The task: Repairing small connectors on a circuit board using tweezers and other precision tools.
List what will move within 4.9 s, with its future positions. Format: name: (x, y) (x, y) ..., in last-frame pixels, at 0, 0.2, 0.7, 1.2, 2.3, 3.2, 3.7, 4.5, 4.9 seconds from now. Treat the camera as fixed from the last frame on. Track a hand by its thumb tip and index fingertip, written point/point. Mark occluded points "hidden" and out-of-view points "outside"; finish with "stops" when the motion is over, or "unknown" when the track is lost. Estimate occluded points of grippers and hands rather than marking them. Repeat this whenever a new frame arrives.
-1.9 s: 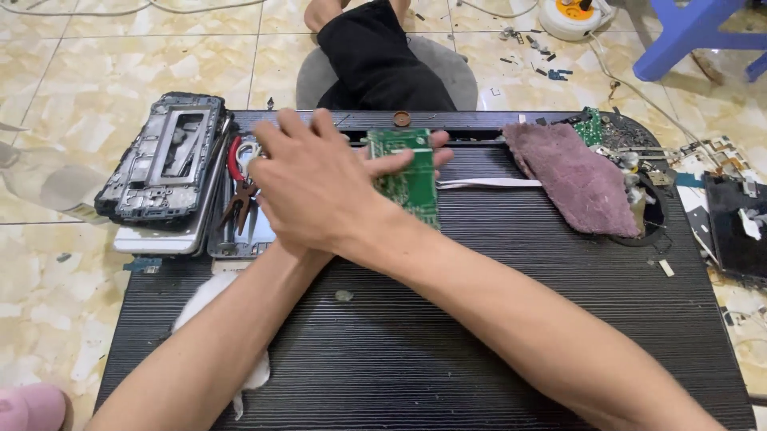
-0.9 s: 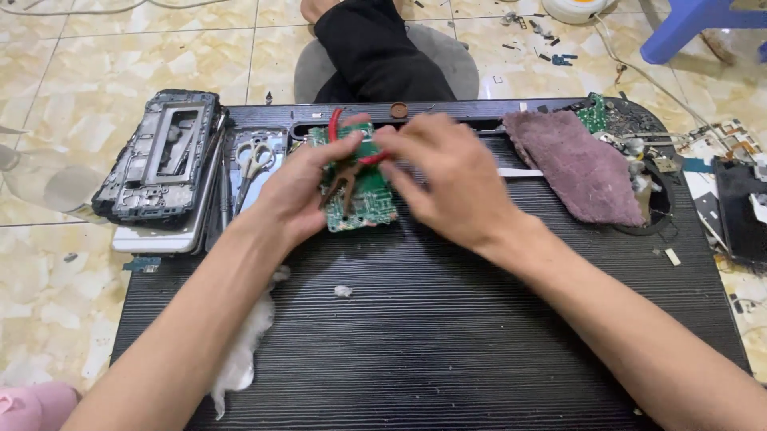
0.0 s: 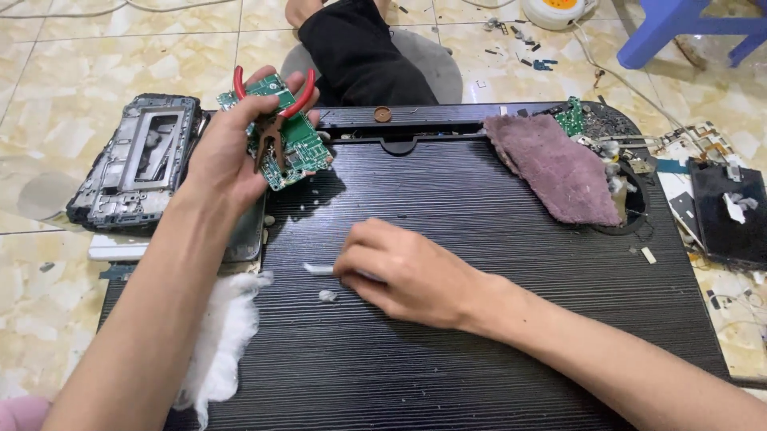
green circuit board: (280, 132) (289, 135) (273, 130) (247, 118) (375, 170) (389, 185) (371, 170) (370, 170) (382, 173)
red-handled pliers: (272, 125) (282, 129) (268, 125) (249, 118) (371, 163) (392, 180) (470, 139) (418, 142) (414, 138)
curved silver tweezers: (360, 274) (367, 314) (381, 303) stops
purple cloth: (555, 168) (555, 168) (553, 165) (311, 195) (540, 178) (566, 169) stops
left hand: (279, 102)/(272, 73) (292, 101)/(290, 72) (269, 92)/(259, 66) (239, 78)/(229, 54) (378, 119)/(386, 106) (379, 130)/(404, 135) (347, 117)/(376, 111) (338, 117)/(375, 112) (352, 132)/(365, 108)
right hand: (344, 281)/(340, 273) (355, 314)/(352, 317) (509, 154)/(508, 131) (307, 211)/(305, 205) (431, 168)/(425, 130) (421, 173)/(389, 171) (485, 149)/(463, 131) (399, 149)/(413, 134) (401, 143)/(409, 129)

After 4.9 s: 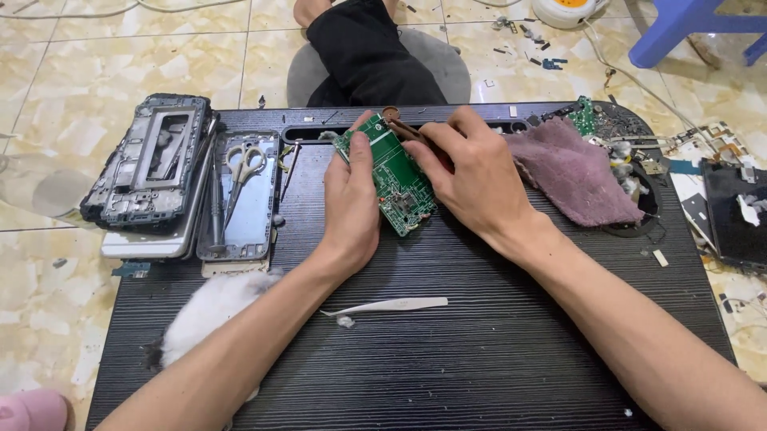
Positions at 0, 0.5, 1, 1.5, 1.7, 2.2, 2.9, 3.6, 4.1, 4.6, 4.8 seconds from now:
green circuit board: (389, 175) (395, 169) (401, 171) (403, 172) (404, 172) (404, 169) (396, 165) (399, 172) (399, 169) (398, 173) (382, 177)
left hand: (360, 134)/(373, 110) (384, 147)/(382, 115) (385, 153)/(383, 122) (389, 151)/(394, 117) (391, 150)/(398, 116) (396, 154)/(390, 112) (389, 156)/(372, 111) (393, 164)/(376, 112) (395, 159)/(388, 106) (386, 148)/(384, 116) (386, 148)/(392, 115)
right hand: (410, 145)/(417, 131) (411, 141)/(429, 146) (418, 139)/(438, 160) (426, 134)/(445, 163) (426, 135)/(445, 161) (421, 133)/(441, 137) (424, 135)/(435, 138) (415, 130)/(431, 148) (430, 121)/(446, 151) (430, 126)/(439, 144) (433, 132)/(437, 155)

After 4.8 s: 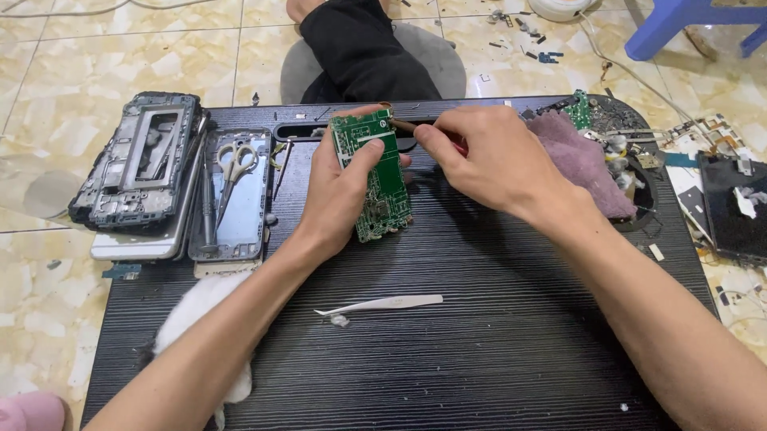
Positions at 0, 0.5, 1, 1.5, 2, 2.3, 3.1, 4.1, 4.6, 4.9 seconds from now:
red-handled pliers: (429, 133) (424, 138) (428, 131) (424, 137) (423, 135) (421, 131) (429, 131) (424, 142) (422, 143) (419, 146)
left hand: (378, 145)/(384, 111) (390, 153)/(395, 116) (388, 143)/(388, 141) (377, 140)/(375, 108) (376, 135)/(383, 119) (379, 133)/(382, 113) (383, 136)/(385, 128) (384, 142)/(379, 133) (380, 142)/(371, 117) (380, 140)/(368, 115)
right hand: (425, 128)/(430, 151) (418, 132)/(449, 175) (421, 121)/(447, 170) (414, 131)/(431, 146) (411, 127)/(429, 151) (409, 123)/(424, 151) (418, 138)/(436, 135) (412, 143)/(433, 151) (414, 137)/(423, 154) (409, 140)/(417, 154)

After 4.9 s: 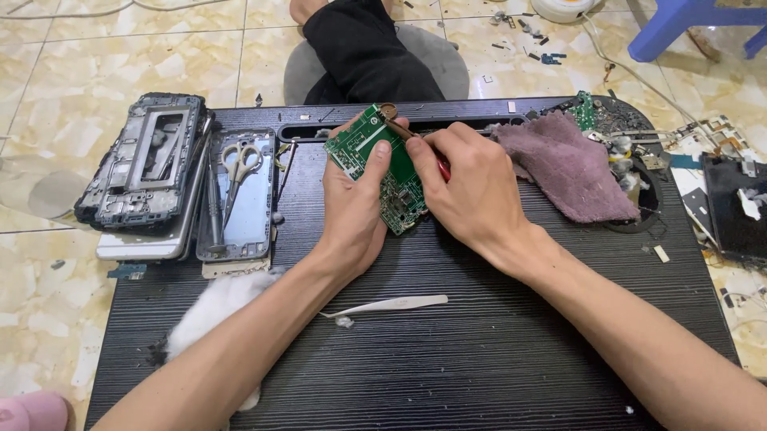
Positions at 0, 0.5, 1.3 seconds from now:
right hand: (412, 139)/(420, 154) (405, 144)/(445, 168) (405, 138)/(438, 156)

